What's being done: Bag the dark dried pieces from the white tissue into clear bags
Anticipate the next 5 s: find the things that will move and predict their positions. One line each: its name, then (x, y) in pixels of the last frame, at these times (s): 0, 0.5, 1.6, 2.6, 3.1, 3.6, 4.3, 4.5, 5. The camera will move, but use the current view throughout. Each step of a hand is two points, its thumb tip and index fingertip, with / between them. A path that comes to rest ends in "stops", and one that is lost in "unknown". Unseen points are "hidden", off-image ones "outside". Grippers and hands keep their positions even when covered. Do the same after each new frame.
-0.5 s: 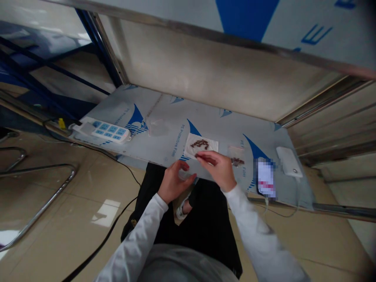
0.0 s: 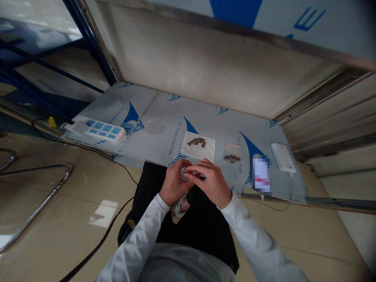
small clear zip bag: (186, 175) (178, 175) (176, 174) (193, 159) (193, 163) (184, 166) (190, 171) (197, 175) (202, 194)
left hand: (194, 176)/(192, 170) (188, 173)/(183, 170) (185, 172)/(180, 169) (196, 157)/(194, 155) (200, 162)/(196, 158) (192, 162)/(188, 160) (199, 171)/(195, 166) (204, 177)/(202, 170) (196, 184)/(195, 183)
right hand: (186, 175)/(183, 174) (201, 146)/(203, 141) (207, 150)/(203, 146) (207, 144)/(207, 143) (207, 150)/(205, 149) (206, 146)/(206, 146) (195, 169)/(194, 165) (195, 177)/(194, 172) (210, 195)/(207, 196)

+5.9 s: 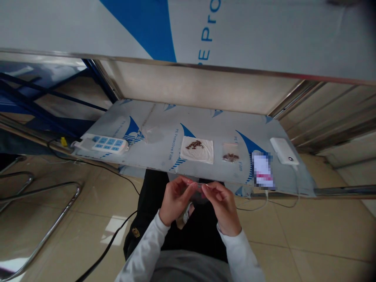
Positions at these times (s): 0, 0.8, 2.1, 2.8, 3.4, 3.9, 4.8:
small clear zip bag: (199, 193) (199, 190) (232, 152) stops
small clear zip bag: hidden hidden hidden (144, 140) (191, 175) (192, 175) (187, 181)
left hand: (198, 185)/(196, 186) (197, 184)/(196, 188) (171, 164)/(171, 169) (148, 140)/(145, 141) (194, 184)/(195, 178) (194, 182)/(194, 180) (186, 184)/(183, 190)
right hand: (203, 188)/(203, 191) (204, 186)/(202, 187) (235, 139)/(239, 139) (215, 196)/(213, 190) (193, 174)/(189, 174) (195, 186)/(190, 175) (195, 188)/(188, 185)

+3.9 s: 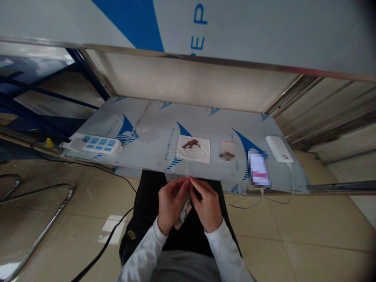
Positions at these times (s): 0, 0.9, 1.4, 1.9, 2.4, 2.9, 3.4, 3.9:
small clear zip bag: (188, 176) (183, 183) (186, 183) (174, 183) (173, 184) (172, 178) (182, 167) (182, 168)
left hand: (190, 183)/(190, 181) (182, 185)/(179, 191) (193, 195)/(190, 176) (179, 181)/(177, 178) (178, 181)/(176, 178) (177, 177)/(175, 173) (191, 169)/(184, 162) (190, 168)/(182, 163)
right hand: (191, 188)/(185, 176) (192, 189)/(184, 186) (188, 184)/(185, 176) (197, 146)/(195, 142) (196, 143)/(194, 142) (197, 141)/(195, 140) (185, 166)/(182, 162) (188, 157)/(187, 156)

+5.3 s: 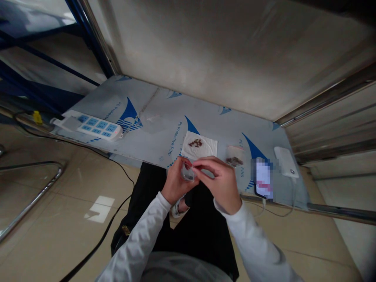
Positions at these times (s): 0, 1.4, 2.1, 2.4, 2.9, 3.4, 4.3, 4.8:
small clear zip bag: (189, 173) (191, 176) (204, 186) (204, 194) (205, 196) (206, 197) (218, 191) (237, 156)
left hand: (198, 175)/(190, 167) (199, 179)/(194, 170) (198, 185)/(196, 186) (205, 186)/(201, 186) (208, 188)/(204, 187) (209, 191)/(209, 194) (220, 200)/(216, 201) (181, 162)/(178, 175)
right hand: (196, 167)/(194, 164) (192, 179)/(190, 178) (214, 193)/(216, 178) (212, 189)/(206, 188) (214, 192)/(211, 193) (213, 195)/(213, 196) (233, 181)/(227, 179) (245, 146)/(246, 147)

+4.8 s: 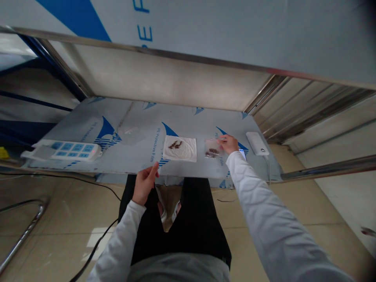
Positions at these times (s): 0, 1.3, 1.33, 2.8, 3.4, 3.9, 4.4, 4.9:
small clear zip bag: hidden (179, 168) (178, 168) (171, 188) (166, 165) (165, 167) stops
pinch of dark dried pieces: hidden hidden hidden hidden (176, 145) (175, 144) (171, 145) (166, 163)
left hand: (157, 164)/(157, 177) (171, 179)/(175, 171) (174, 182)/(177, 173) (176, 201)/(174, 175) (173, 161)/(169, 159) (171, 163)/(167, 160) (172, 164)/(168, 160) (172, 167)/(172, 161)
right hand: (217, 138)/(218, 138) (183, 158)/(175, 163) (182, 159)/(175, 163) (170, 192)/(169, 187) (182, 149)/(181, 142) (177, 146)/(175, 146) (172, 146)/(172, 144) (164, 166)/(165, 163)

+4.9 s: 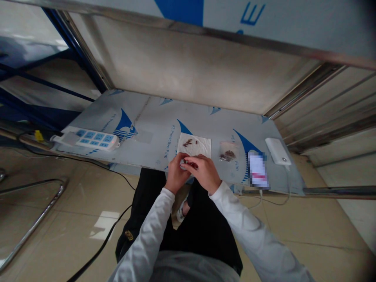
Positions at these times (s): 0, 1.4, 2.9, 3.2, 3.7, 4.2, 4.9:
small clear zip bag: (184, 167) (180, 165) (190, 168) (182, 165) (178, 163) (185, 166) (192, 169)
pinch of dark dried pieces: (184, 161) hidden (189, 176) (180, 167) (175, 164) hidden hidden
left hand: (189, 166)/(190, 160) (188, 162)/(184, 159) (188, 159)/(187, 161) (179, 159)/(179, 157) (174, 159)/(175, 156) (183, 163)/(185, 160) (189, 165)/(189, 164)
right hand: (183, 164)/(182, 161) (191, 149)/(192, 147) (199, 161)/(198, 157) (194, 144)/(192, 141) (189, 143)/(188, 143) (194, 159)/(187, 159) (195, 167)/(194, 156)

